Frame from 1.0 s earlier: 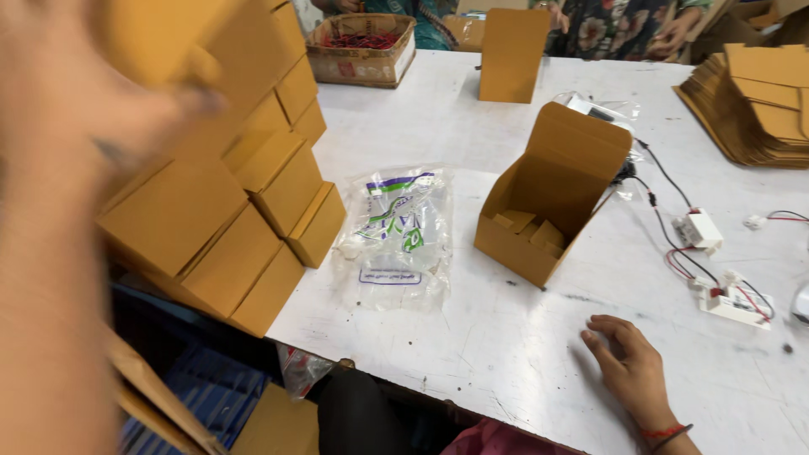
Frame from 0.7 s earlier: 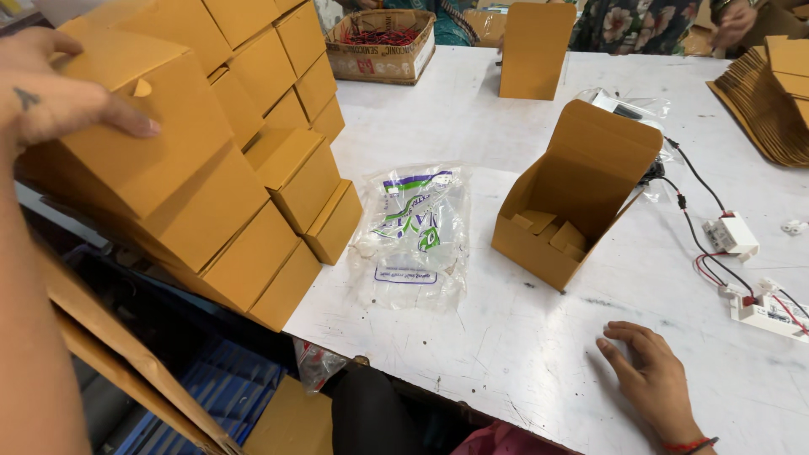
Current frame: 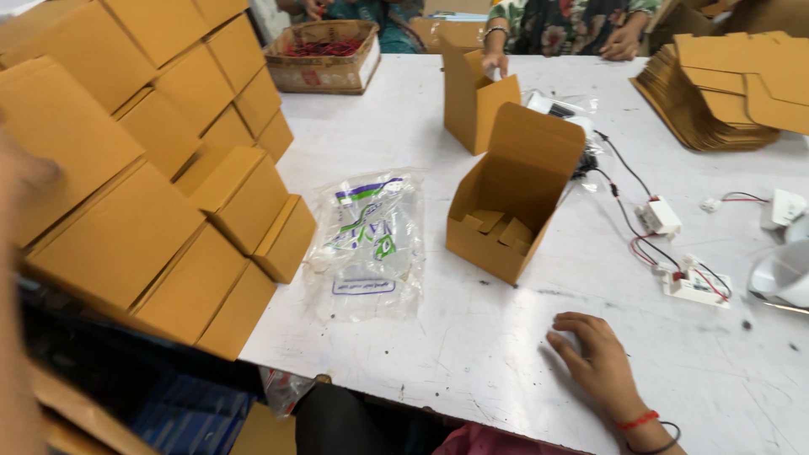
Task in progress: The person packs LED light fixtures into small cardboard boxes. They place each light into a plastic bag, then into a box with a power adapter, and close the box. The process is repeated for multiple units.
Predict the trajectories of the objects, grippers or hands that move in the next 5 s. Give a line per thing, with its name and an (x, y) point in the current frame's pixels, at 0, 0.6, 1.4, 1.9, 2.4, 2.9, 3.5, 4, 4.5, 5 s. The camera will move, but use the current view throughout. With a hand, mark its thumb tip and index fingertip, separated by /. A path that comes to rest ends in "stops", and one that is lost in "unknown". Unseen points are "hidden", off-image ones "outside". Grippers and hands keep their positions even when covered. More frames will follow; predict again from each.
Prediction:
brown cardboard box with tuck lid: (501, 221) (501, 221) (519, 224) (541, 285) (516, 324) (522, 320) (524, 318) (526, 317) (528, 311) (521, 309)
LED light fixture in clear bag: (585, 162) (585, 162) (614, 211) (540, 313) (534, 301) (520, 325) (514, 338) (515, 339) (521, 324) (510, 321)
white power adapter with wires: (695, 288) (695, 288) (695, 288) (669, 343) (655, 368) (655, 368) (655, 368) (717, 362) (541, 308) (525, 297)
left hand: (132, 178)/(40, 126) (468, 224)/(449, 202) (492, 234)/(454, 213) (488, 318)/(481, 286) (473, 322)/(460, 297) (488, 332)/(469, 299) (566, 411)/(561, 348) (577, 402)/(561, 355) (545, 360)/(532, 342) (557, 379)/(542, 341)
right hand: (552, 340)/(556, 329) (595, 235)/(614, 218) (594, 240)/(611, 236) (547, 381)/(580, 309) (541, 356)/(569, 288) (534, 360)/(531, 298) (647, 354)/(660, 321) (727, 404)/(697, 327) (559, 308)/(551, 299) (533, 300)/(535, 290)

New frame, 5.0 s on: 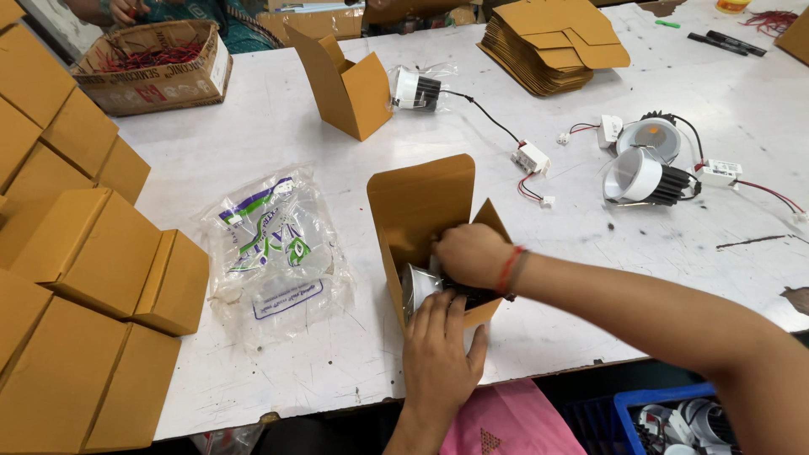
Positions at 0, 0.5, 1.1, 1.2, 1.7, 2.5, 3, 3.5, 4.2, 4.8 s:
brown cardboard box with tuck lid: (436, 276) (434, 285) (441, 281) (444, 283) (446, 286) (445, 299) (453, 301) (452, 311) (447, 313) (454, 308)
LED light fixture in clear bag: (430, 289) (433, 295) (430, 292) (433, 294) (433, 297) (458, 320) hidden hidden hidden hidden
left hand: (481, 326)/(460, 297) (364, 292)/(358, 278) (389, 257)/(389, 242) (391, 259)/(389, 244) (394, 268)/(389, 252) (434, 292)/(395, 260) (415, 304)/(409, 290) (434, 361)/(424, 265) (449, 365)/(432, 265) (456, 357)/(423, 276)
right hand: (446, 265)/(445, 255) (484, 285)/(467, 281) (444, 276)/(440, 236) (444, 274)/(449, 229) (428, 326)/(444, 270) (507, 260)/(496, 224) (465, 279)/(458, 269) (486, 347)/(435, 273) (460, 361)/(437, 278) (428, 380)/(415, 271)

